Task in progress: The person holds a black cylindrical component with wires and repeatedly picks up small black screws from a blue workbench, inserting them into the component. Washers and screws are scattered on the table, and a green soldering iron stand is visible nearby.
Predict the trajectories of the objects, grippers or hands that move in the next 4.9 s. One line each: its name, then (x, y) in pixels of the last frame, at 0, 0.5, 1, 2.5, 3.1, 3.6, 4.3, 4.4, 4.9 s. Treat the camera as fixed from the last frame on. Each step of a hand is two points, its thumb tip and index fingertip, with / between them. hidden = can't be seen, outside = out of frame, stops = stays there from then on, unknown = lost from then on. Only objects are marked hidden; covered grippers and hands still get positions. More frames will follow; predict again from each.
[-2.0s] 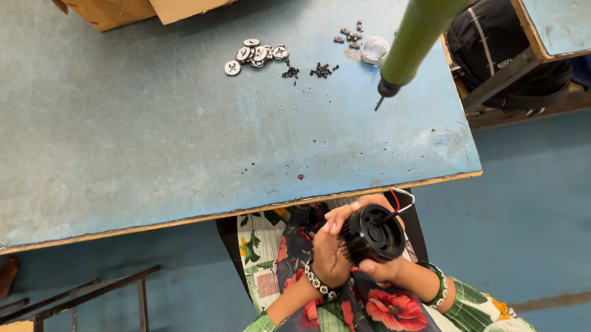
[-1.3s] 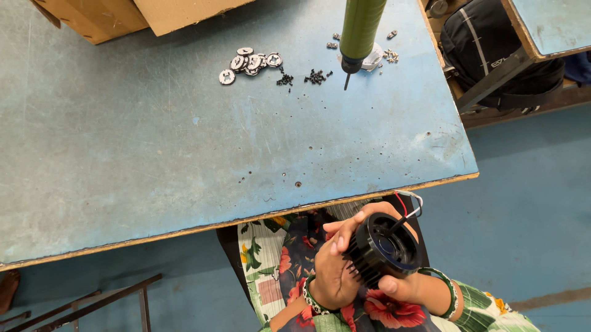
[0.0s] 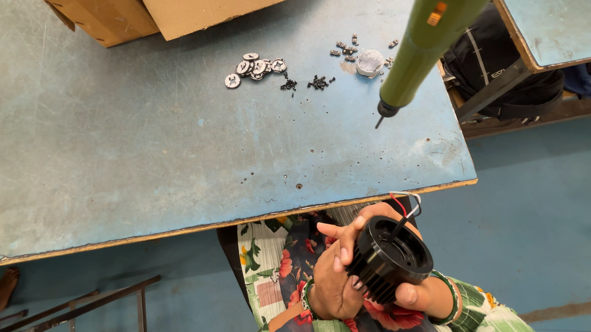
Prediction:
black finned cylindrical housing with wires: (390, 258) (372, 194) (362, 174) (353, 219) (336, 218) (341, 232) (331, 215) (332, 218) (336, 220)
left hand: (360, 274)/(369, 245) (352, 231)/(365, 222) (352, 224)/(362, 202) (343, 237)/(353, 234) (349, 244)/(334, 204) (342, 266)/(344, 223) (338, 242)/(333, 205) (339, 244)/(334, 206) (343, 248)/(339, 208)
right hand: (405, 286)/(365, 279) (406, 182)/(347, 171) (396, 155)/(341, 162) (373, 205)/(359, 218) (348, 215)/(341, 218) (352, 218)/(348, 222) (358, 215)/(352, 194) (361, 216)/(355, 195) (362, 210)/(356, 203)

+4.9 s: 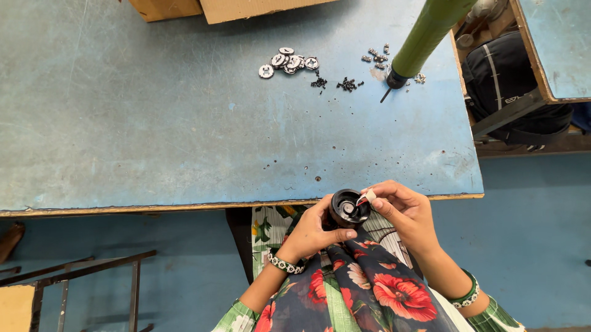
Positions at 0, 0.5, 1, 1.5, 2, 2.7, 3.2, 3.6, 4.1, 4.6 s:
black finned cylindrical housing with wires: (348, 209) (352, 215) (355, 218) (353, 214) (353, 214) (350, 172) (349, 174) (351, 175) stops
left hand: (354, 236)/(352, 199) (357, 241)/(356, 208) (361, 244)/(358, 206) (359, 240)/(357, 206) (359, 238)/(356, 206) (347, 193)/(333, 156) (347, 153)/(346, 147) (344, 154)/(343, 150) stops
right hand: (375, 202)/(370, 195) (373, 201)/(368, 192) (372, 198)/(367, 208) (376, 199)/(368, 194) (376, 200)/(377, 184) (351, 182)/(360, 154) (350, 178)/(361, 153) (352, 160)/(356, 151) (355, 159)/(356, 158) (359, 158)/(357, 160)

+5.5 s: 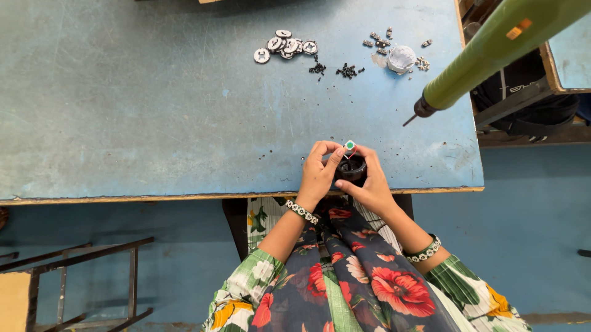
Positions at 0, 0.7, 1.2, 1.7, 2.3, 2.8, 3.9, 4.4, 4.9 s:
black finned cylindrical housing with wires: (350, 171) (374, 163) (401, 158) (403, 156) (401, 162) (395, 171) (395, 157) (397, 175) (402, 180)
left hand: (340, 150)/(341, 151) (363, 190)/(368, 201) (386, 190)/(387, 201) (386, 192)/(385, 205) (382, 199)/(382, 206) (362, 196)/(359, 175) (377, 179)/(389, 197) (374, 195)/(384, 185) (381, 203)/(387, 217)
right hand: (339, 177)/(354, 146) (375, 156)/(371, 146) (412, 143)/(403, 135) (416, 142)/(407, 130) (407, 154)/(405, 130) (403, 185)/(407, 144) (423, 161)/(375, 138) (404, 179)/(385, 148) (414, 190)/(388, 153)

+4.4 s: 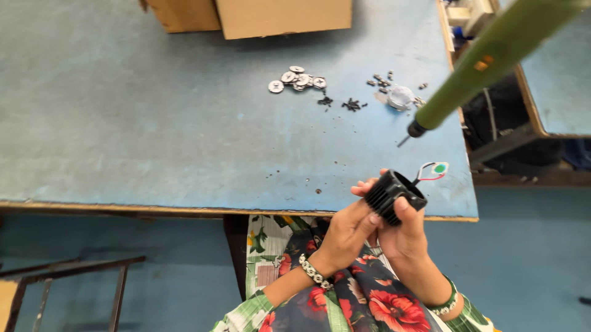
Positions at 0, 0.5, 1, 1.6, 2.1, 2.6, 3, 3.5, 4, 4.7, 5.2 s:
black finned cylindrical housing with wires: (394, 197) (399, 203) (370, 234) (364, 242) (364, 242) (363, 246) (365, 252) (355, 235) (368, 223) (379, 209) (440, 208)
left hand: (373, 215)/(383, 207) (379, 223)/(384, 237) (359, 266)/(368, 207) (368, 266)/(361, 217) (373, 274)/(361, 220) (378, 274)/(366, 225) (378, 278)/(368, 229) (370, 265)/(352, 217) (355, 228)/(367, 230) (363, 232)/(367, 247) (416, 243)/(415, 233)
right hand: (400, 200)/(385, 173) (410, 211)/(387, 178) (365, 275)/(353, 207) (389, 261)/(395, 253) (387, 251)/(397, 241) (390, 255)/(390, 249) (395, 260)/(389, 257) (381, 243)/(380, 232) (368, 228)/(368, 200) (372, 221)/(376, 182) (481, 214)/(427, 168)

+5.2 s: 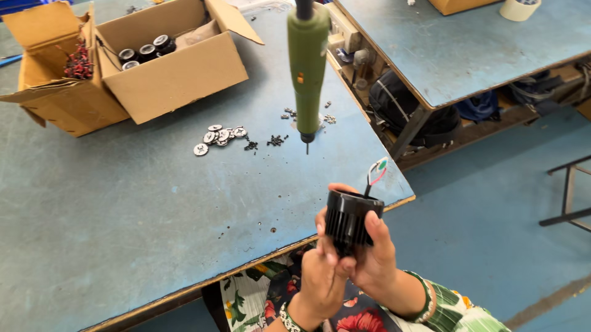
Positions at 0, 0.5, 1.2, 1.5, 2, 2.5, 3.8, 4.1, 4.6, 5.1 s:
black finned cylindrical housing with wires: (354, 219) (356, 232) (352, 236) (336, 200) (320, 192) (305, 225) (319, 255) (317, 229) (331, 249) (328, 259)
left hand: (346, 258)/(348, 247) (352, 275)/(353, 278) (348, 278)/(349, 284) (338, 256)/(340, 255) (310, 248)/(299, 223) (301, 215)/(294, 209) (319, 236)/(307, 236) (313, 251)/(305, 244) (319, 292)/(309, 269) (326, 279)/(324, 260)
right hand: (376, 214)/(332, 187) (385, 230)/(328, 197) (382, 239)/(325, 198) (365, 182)/(310, 186) (342, 177)/(304, 191) (320, 233)/(301, 222) (305, 269)/(314, 232) (324, 238)/(331, 199) (319, 276)/(322, 227) (315, 284)/(315, 237)

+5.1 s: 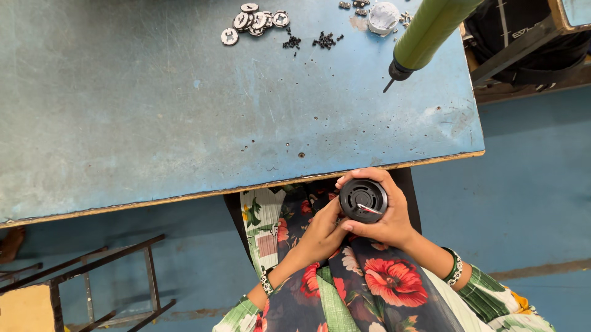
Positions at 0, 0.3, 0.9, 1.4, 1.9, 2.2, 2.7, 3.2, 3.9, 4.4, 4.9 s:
black finned cylindrical housing with wires: (363, 200) (358, 200) (371, 182) (410, 149) (353, 136) (341, 123) (336, 125) (336, 126) (330, 133) stops
left hand: (353, 218)/(354, 198) (350, 219)/(355, 192) (350, 194)/(361, 199) (382, 178)/(387, 191) (338, 157)/(329, 144) (326, 154)/(324, 148) (329, 154)/(325, 154) (329, 153)/(325, 155) (341, 165)/(314, 119) (342, 163)/(320, 124) (337, 161)/(310, 125)
right hand: (344, 225)/(356, 175) (342, 229)/(353, 169) (377, 207)/(344, 173) (439, 149)/(382, 137) (344, 151)/(351, 125) (334, 128)/(336, 110) (328, 131)/(333, 111) (328, 132)/(333, 110) (321, 142)/(327, 118) stops

